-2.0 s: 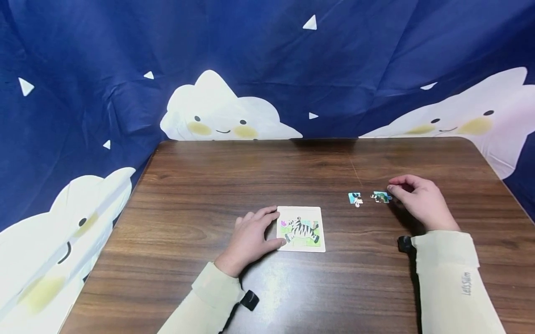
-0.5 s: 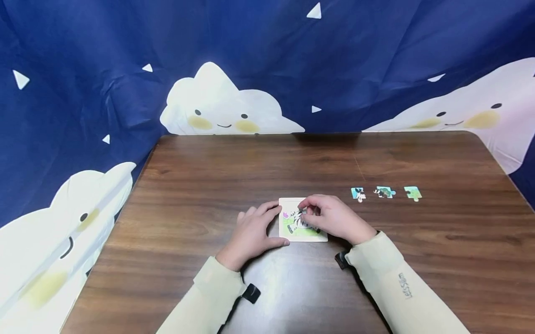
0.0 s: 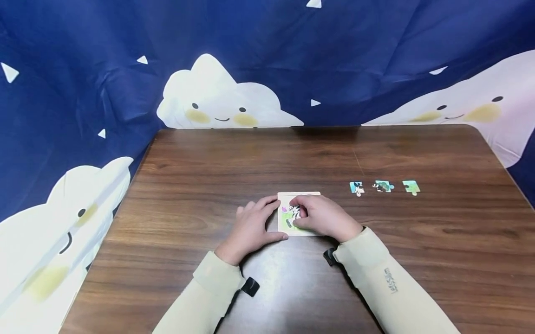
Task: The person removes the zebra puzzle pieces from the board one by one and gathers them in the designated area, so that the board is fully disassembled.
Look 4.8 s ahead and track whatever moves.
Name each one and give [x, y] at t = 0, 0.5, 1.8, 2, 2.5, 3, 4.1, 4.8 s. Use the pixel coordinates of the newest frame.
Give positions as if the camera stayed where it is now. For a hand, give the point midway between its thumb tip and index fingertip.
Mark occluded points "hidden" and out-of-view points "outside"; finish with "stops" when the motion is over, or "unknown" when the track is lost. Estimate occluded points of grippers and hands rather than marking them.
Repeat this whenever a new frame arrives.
pink and green zebra-face puzzle piece: [288, 213] [288, 213] [289, 214] [289, 214] [290, 209] [297, 208] [334, 216] [361, 210]
right hand: [300, 214] [299, 215] [302, 211] [301, 211] [300, 206] [310, 206] [345, 213] [372, 208]

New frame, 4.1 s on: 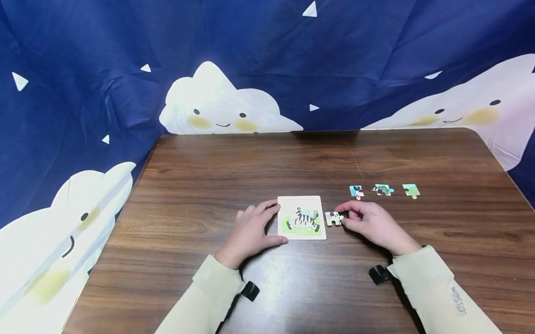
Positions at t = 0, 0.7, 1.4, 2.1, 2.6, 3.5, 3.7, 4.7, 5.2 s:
pink and green zebra-face puzzle piece: [334, 219] [361, 213] stops
right hand: [345, 216] [372, 211] [375, 211] [374, 201] [354, 206] [310, 218] stops

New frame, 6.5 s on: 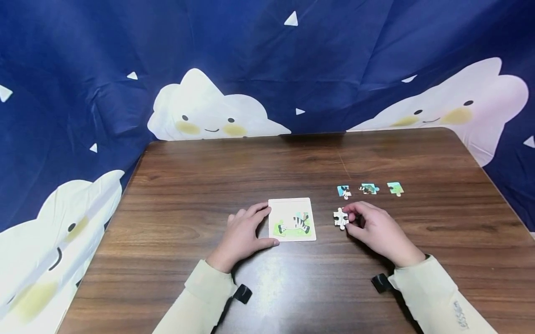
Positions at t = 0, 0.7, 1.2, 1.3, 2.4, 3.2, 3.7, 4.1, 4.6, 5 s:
black and white striped puzzle piece: [341, 219] [365, 216] [376, 212] [376, 212] hidden [376, 212] stops
right hand: [352, 219] [375, 215] [387, 212] [387, 211] [360, 204] [318, 219] [311, 220] stops

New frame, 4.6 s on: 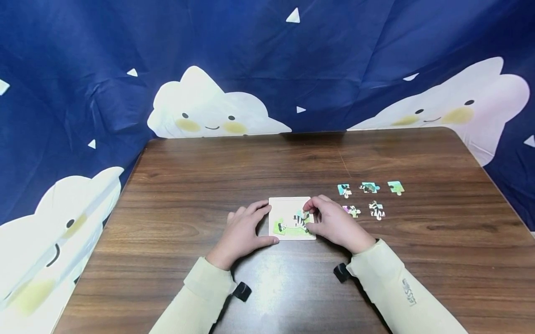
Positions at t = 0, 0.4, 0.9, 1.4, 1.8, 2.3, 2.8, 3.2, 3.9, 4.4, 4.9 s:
green and blue zebra-tail puzzle piece: [303, 218] [302, 217] [303, 216] [317, 213] [332, 211] [346, 206] [366, 206] [382, 205] [403, 207] stops
right hand: [312, 219] [310, 217] [312, 217] [327, 212] [343, 212] [358, 208] [378, 206] [393, 205] [414, 207] [411, 198] [384, 195]

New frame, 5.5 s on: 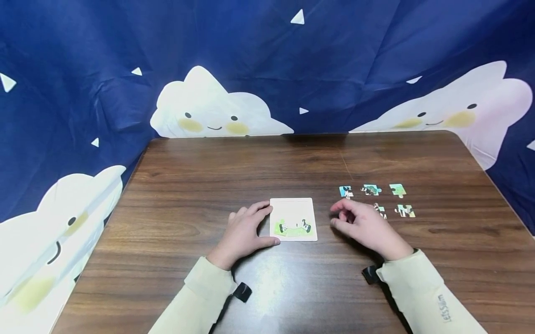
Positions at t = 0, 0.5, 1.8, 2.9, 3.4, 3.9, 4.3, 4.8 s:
green corner puzzle piece with hoof: [281, 230] [281, 230] [280, 230] [297, 231] [315, 235] [334, 236] [347, 237] [356, 238]
right hand: [337, 217] [317, 229] [292, 231] [307, 232] [326, 235] [345, 237] [358, 238] [366, 238]

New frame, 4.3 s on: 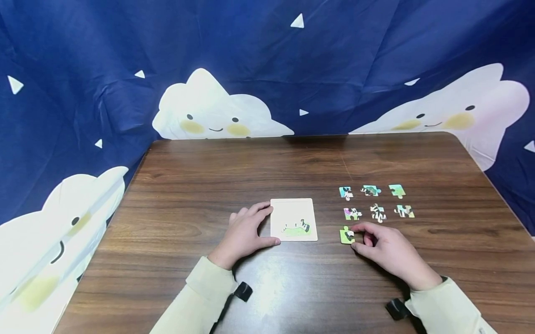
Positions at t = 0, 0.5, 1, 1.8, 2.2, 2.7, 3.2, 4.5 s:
right hand: [357, 238] [365, 238] [366, 230] [326, 226] [311, 227] [303, 231] [303, 232] [306, 228]

